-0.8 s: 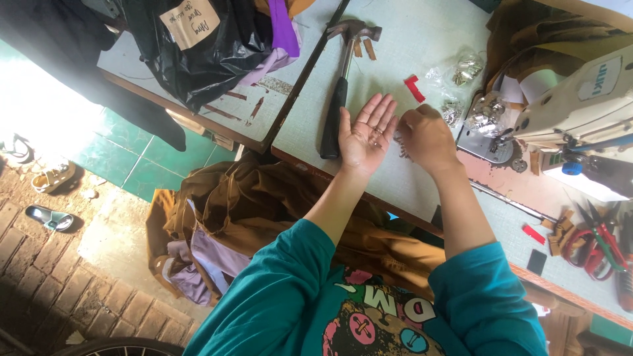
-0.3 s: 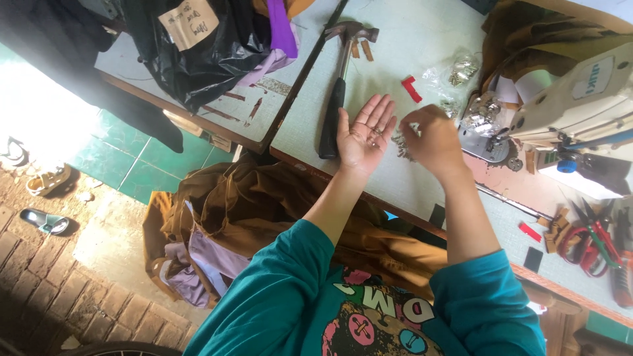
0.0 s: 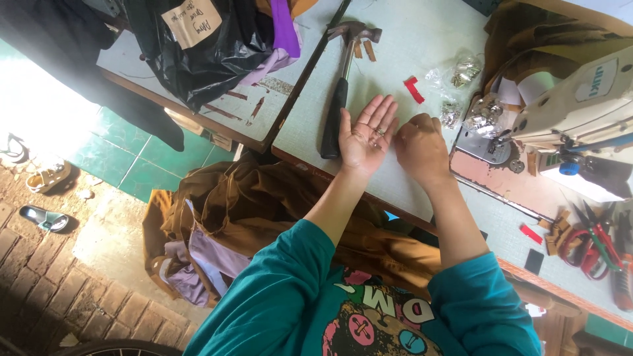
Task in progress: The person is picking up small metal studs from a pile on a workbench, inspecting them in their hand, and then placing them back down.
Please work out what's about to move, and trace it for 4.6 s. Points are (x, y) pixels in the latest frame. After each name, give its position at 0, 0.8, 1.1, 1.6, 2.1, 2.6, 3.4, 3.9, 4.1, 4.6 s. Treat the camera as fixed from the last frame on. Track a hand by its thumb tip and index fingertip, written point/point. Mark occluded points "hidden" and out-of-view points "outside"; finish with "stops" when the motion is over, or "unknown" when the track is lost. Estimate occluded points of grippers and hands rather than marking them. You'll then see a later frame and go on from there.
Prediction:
handful of small metal studs: (377, 138) (376, 139) (377, 138) (377, 139) (377, 140) (377, 140) (377, 139) (374, 140) (377, 138) (408, 135)
left hand: (339, 108)/(378, 95) (340, 108)/(380, 96) (340, 107)/(380, 96) (341, 108)/(380, 95) (341, 107)/(379, 96) (342, 107)/(380, 97) (343, 107)/(381, 96) (344, 107)/(382, 97) (348, 106)/(382, 98) (452, 118)/(461, 109)
right hand: (401, 135)/(401, 137) (404, 142)/(402, 142) (409, 128)/(409, 129) (408, 130)/(406, 127) (403, 120)/(403, 117) (426, 128)/(424, 127) (397, 126)/(398, 125) (397, 120)/(397, 118) (400, 120)/(403, 113) (430, 137)/(420, 126)

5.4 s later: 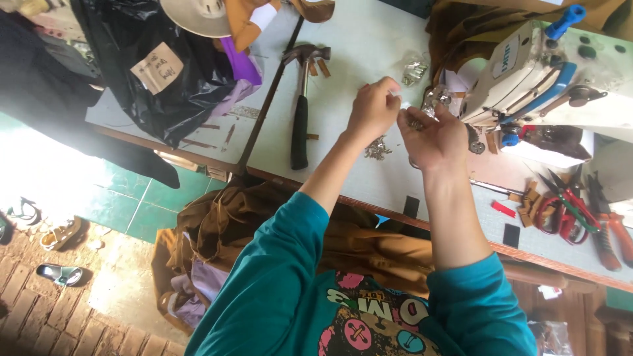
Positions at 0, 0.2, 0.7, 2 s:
handful of small metal studs: (416, 125) (419, 120) (404, 120) hidden
small clear plastic bag of studs: (402, 101) (405, 101) (402, 113) (388, 107)
left hand: (397, 97)/(398, 92) (397, 99)/(399, 96) (395, 98)/(395, 96) (361, 154)/(370, 142)
right hand: (446, 105)/(417, 107) (449, 98)/(417, 107) (453, 86)/(422, 101) (389, 159)/(383, 143)

